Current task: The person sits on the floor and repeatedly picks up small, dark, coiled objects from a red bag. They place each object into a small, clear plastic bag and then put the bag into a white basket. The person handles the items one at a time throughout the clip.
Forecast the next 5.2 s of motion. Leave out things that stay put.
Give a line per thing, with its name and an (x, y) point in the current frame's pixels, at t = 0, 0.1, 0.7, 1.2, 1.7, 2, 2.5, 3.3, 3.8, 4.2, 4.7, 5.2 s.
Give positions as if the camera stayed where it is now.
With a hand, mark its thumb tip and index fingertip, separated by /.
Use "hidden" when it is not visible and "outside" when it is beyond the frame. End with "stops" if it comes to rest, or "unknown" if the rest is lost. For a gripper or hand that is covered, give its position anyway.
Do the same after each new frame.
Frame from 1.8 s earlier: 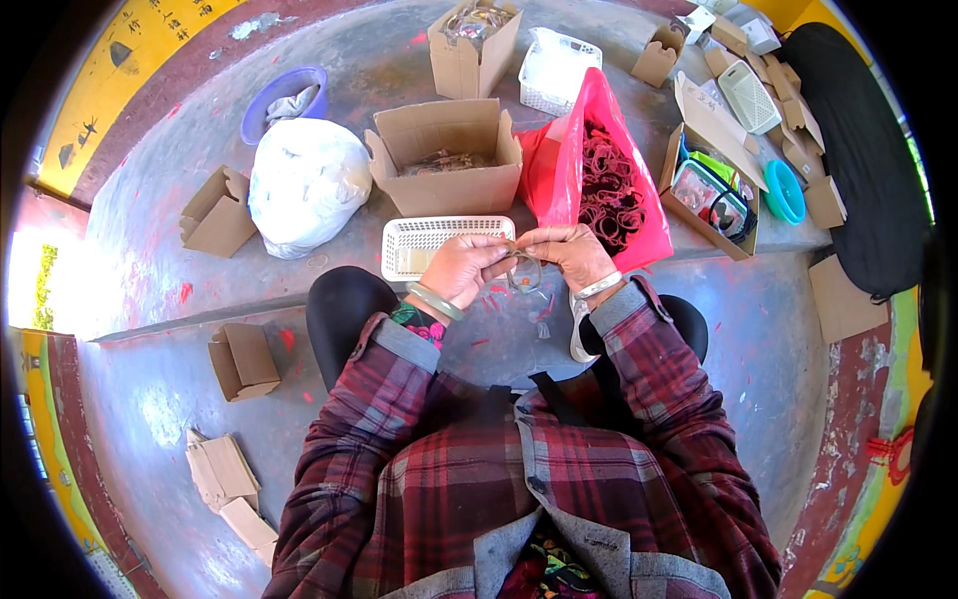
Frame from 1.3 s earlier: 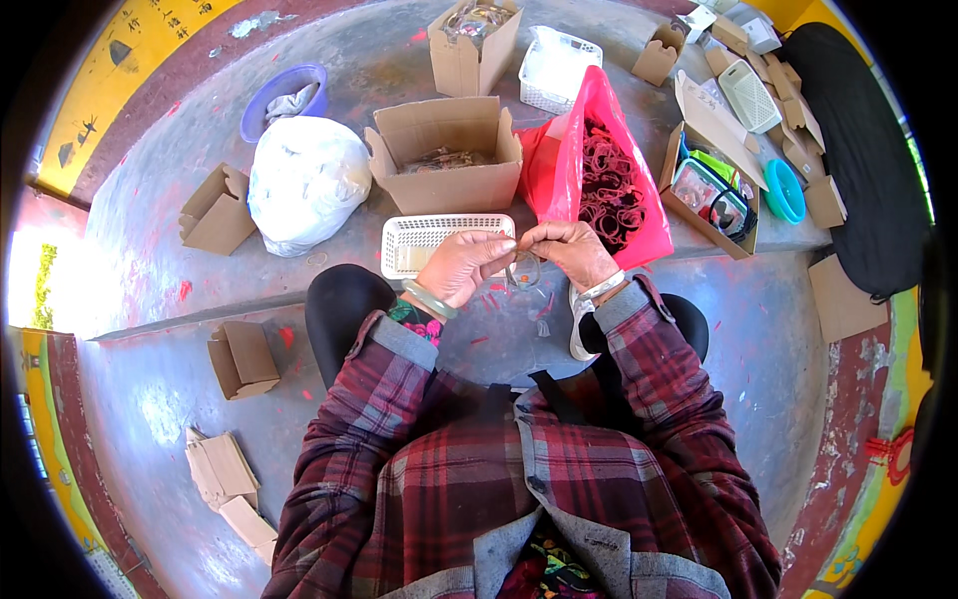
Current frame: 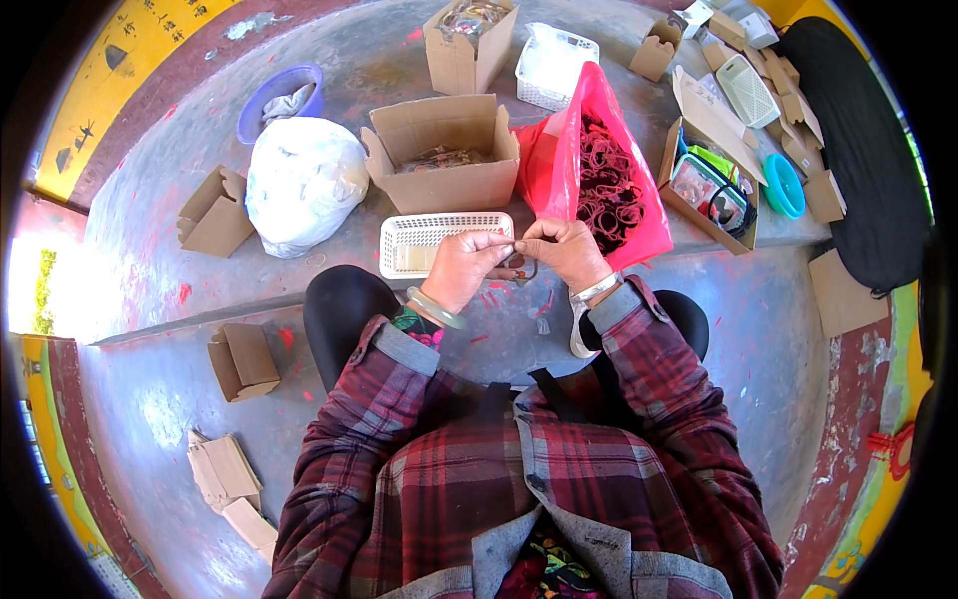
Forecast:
left hand: (505, 248)/(516, 245) (504, 247)/(513, 244) (501, 242)/(510, 242) (504, 243)/(511, 249) (496, 235)/(503, 237) (497, 238)/(504, 242) (496, 237)/(503, 238) (421, 200)/(434, 204) (449, 253)/(448, 248) (473, 259)/(474, 250) stops
right hand: (518, 247)/(521, 248) (519, 247)/(522, 249) (525, 242)/(525, 247) (528, 237)/(526, 242) (533, 227)/(528, 235) (531, 235)/(531, 240) (535, 228)/(531, 233) (541, 227)/(533, 237) (537, 234)/(531, 240) (527, 246)/(523, 250) stops

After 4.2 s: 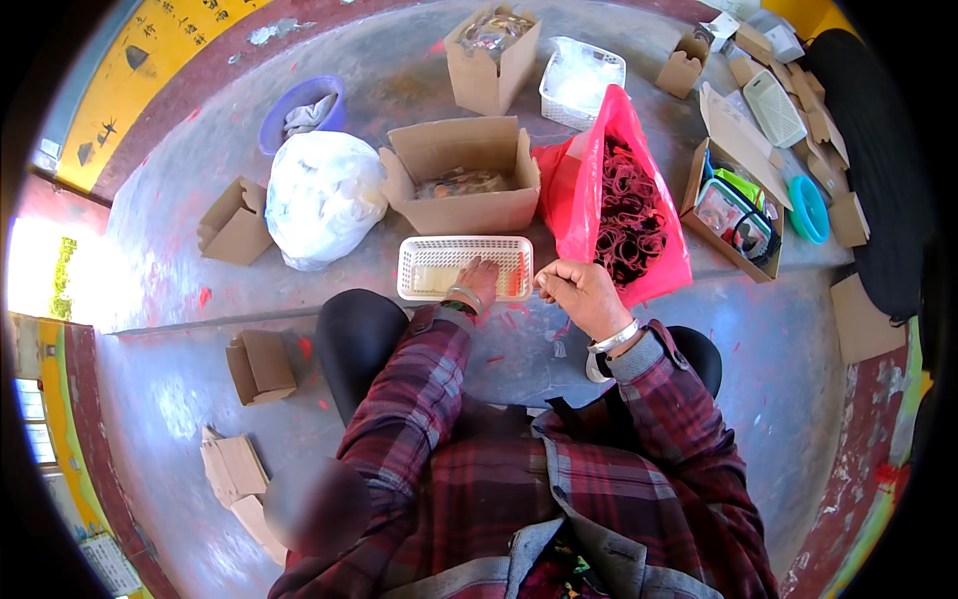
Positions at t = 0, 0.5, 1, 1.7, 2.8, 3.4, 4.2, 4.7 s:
left hand: (493, 280)/(495, 271) (495, 276)/(495, 276) (496, 280)/(495, 278) (494, 280)/(492, 280) (516, 240)/(518, 242) (516, 259)/(524, 255) (521, 267)/(531, 267) (517, 264)/(517, 271)
right hand: (544, 280)/(541, 283) (546, 284)/(543, 289) (546, 283)/(543, 288) (545, 281)/(541, 287) (579, 244)/(572, 247) (533, 283)/(530, 286) (538, 280)/(539, 284) (531, 285)/(531, 286)

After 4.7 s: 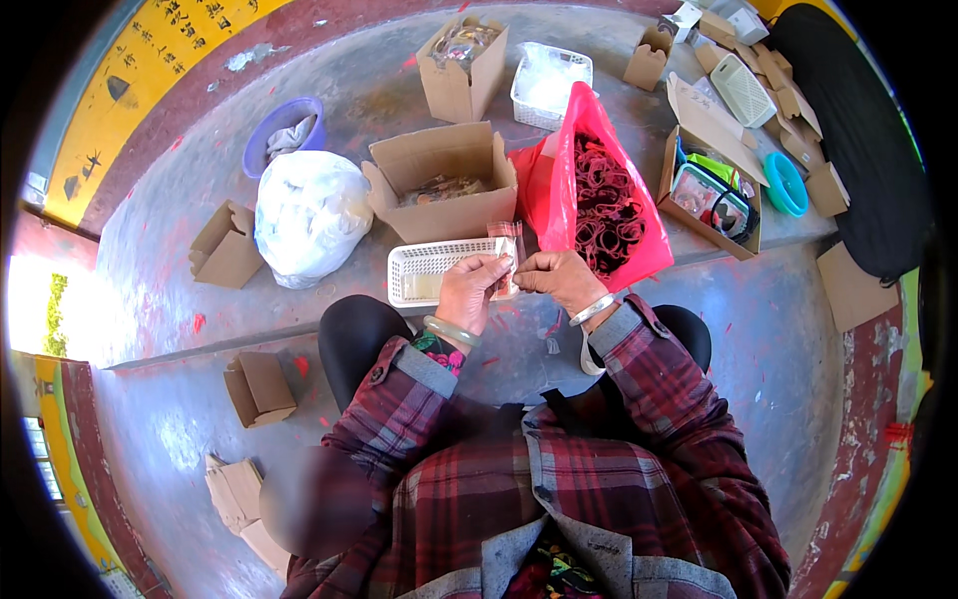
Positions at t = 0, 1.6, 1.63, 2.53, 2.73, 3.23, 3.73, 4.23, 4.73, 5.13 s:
left hand: (501, 259)/(501, 267) (508, 261)/(522, 259) (508, 262)/(522, 259) (511, 264)/(518, 266) (510, 262)/(519, 261) (512, 266)/(515, 271) (514, 268)/(518, 272) (507, 259)/(515, 260) stops
right hand: (516, 278)/(517, 279) (514, 290)/(523, 281) (519, 281)/(528, 274) (527, 273)/(530, 276) (525, 273)/(527, 275) (525, 274)/(526, 275) (528, 272)/(528, 275) (533, 269)/(531, 272) (529, 272)/(526, 271) (556, 246)/(556, 237)

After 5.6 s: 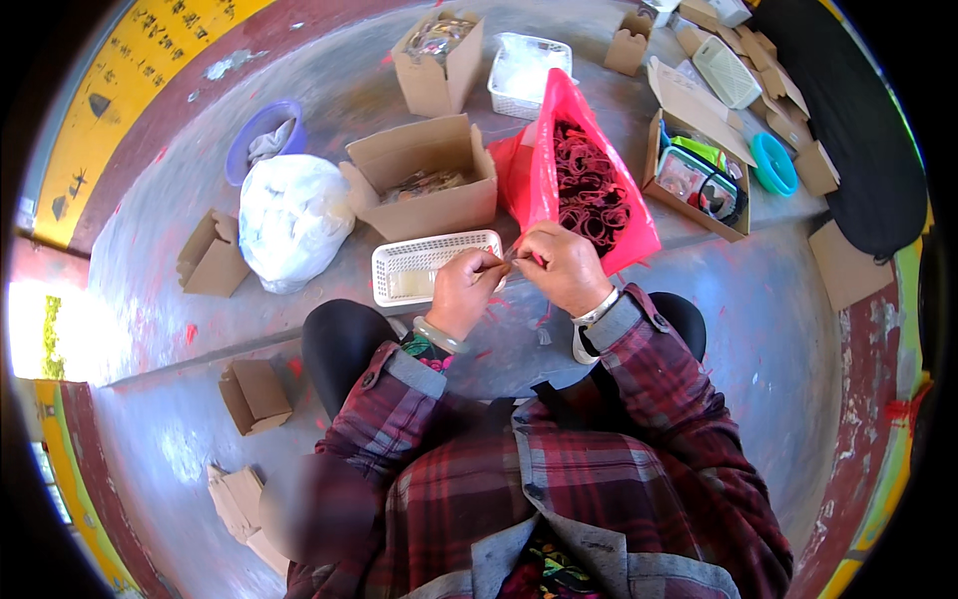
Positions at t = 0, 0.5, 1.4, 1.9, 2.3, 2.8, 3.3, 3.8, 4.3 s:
small clear plastic bag with red strip: (510, 253) (501, 274) (495, 294) (503, 285) (509, 278) (501, 273) (494, 268) (486, 263) (488, 261)
left hand: (504, 269)/(498, 268) (507, 293)/(515, 293) (514, 314)/(518, 297) (523, 324)/(531, 307) (507, 293)/(511, 277) (502, 282)/(508, 265) (492, 272)/(502, 269) (471, 257)/(483, 251) (490, 270)/(503, 267)
right hand: (525, 260)/(526, 251) (515, 280)/(514, 273) (510, 300)/(514, 302) (511, 314)/(518, 313) (530, 290)/(528, 284) (509, 291)/(507, 280) (512, 293)/(500, 266) (571, 207)/(566, 195) (568, 161)/(574, 135)

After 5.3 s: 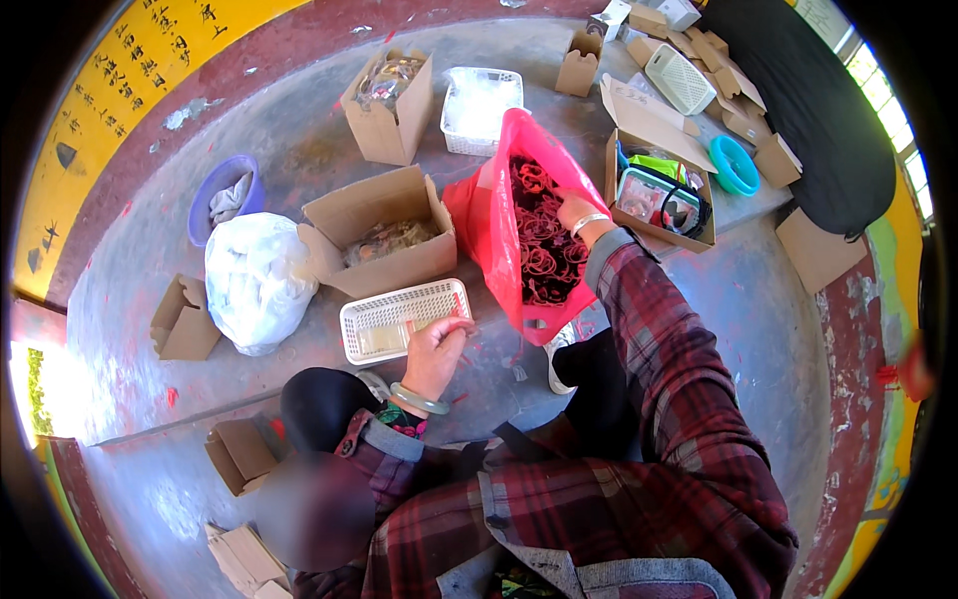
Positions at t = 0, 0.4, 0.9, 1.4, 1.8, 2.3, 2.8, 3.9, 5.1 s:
brown hair tie with pale flower charm: hidden hidden hidden hidden (561, 212) (564, 222) (555, 214) (520, 248) (479, 291)
right hand: (558, 210)/(547, 194) (550, 211)/(538, 198) (550, 219)/(543, 215) (544, 237)/(539, 229) (556, 208)/(552, 200) (563, 207)/(562, 210) (571, 188)/(562, 194) (514, 228)/(496, 224) (473, 294)/(468, 289)

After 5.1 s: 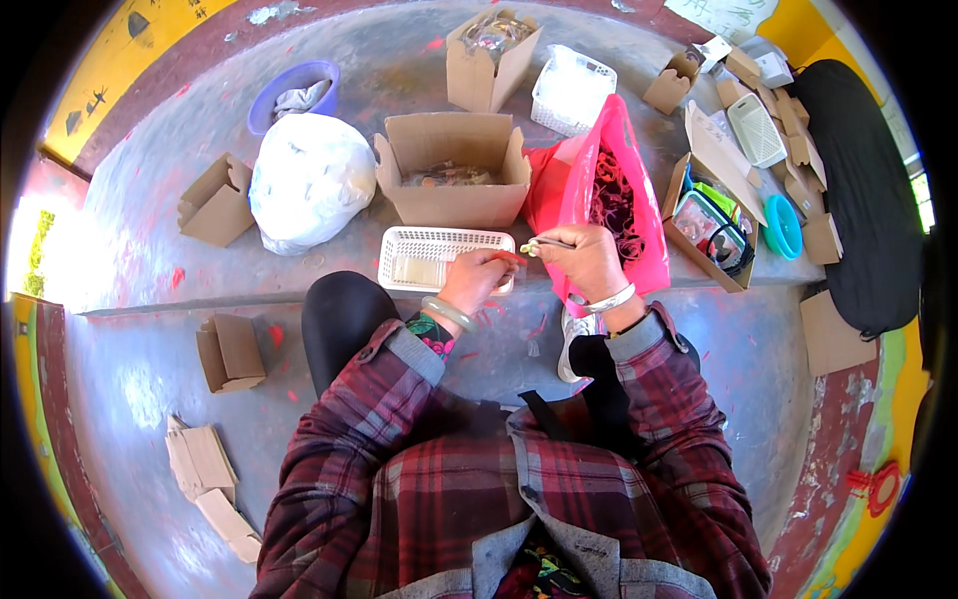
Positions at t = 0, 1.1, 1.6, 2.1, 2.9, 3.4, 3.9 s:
small clear plastic bag with red strip: (507, 267) (517, 278) (522, 295) (527, 269) (468, 240) (479, 250) (478, 243)
brown hair tie with pale flower charm: (545, 246) (526, 272) (526, 291) (531, 267) (479, 245) (485, 254) (489, 253)
left hand: (505, 264)/(516, 264) (516, 262)/(528, 267) (521, 270)/(532, 278) (507, 245)/(513, 249) (453, 208)/(476, 206) (456, 205)/(494, 212) (477, 215)/(506, 221)
right hand: (539, 246)/(535, 241) (538, 275)/(526, 265) (542, 302)/(520, 284) (533, 277)/(530, 269) (526, 282)/(509, 259) stops

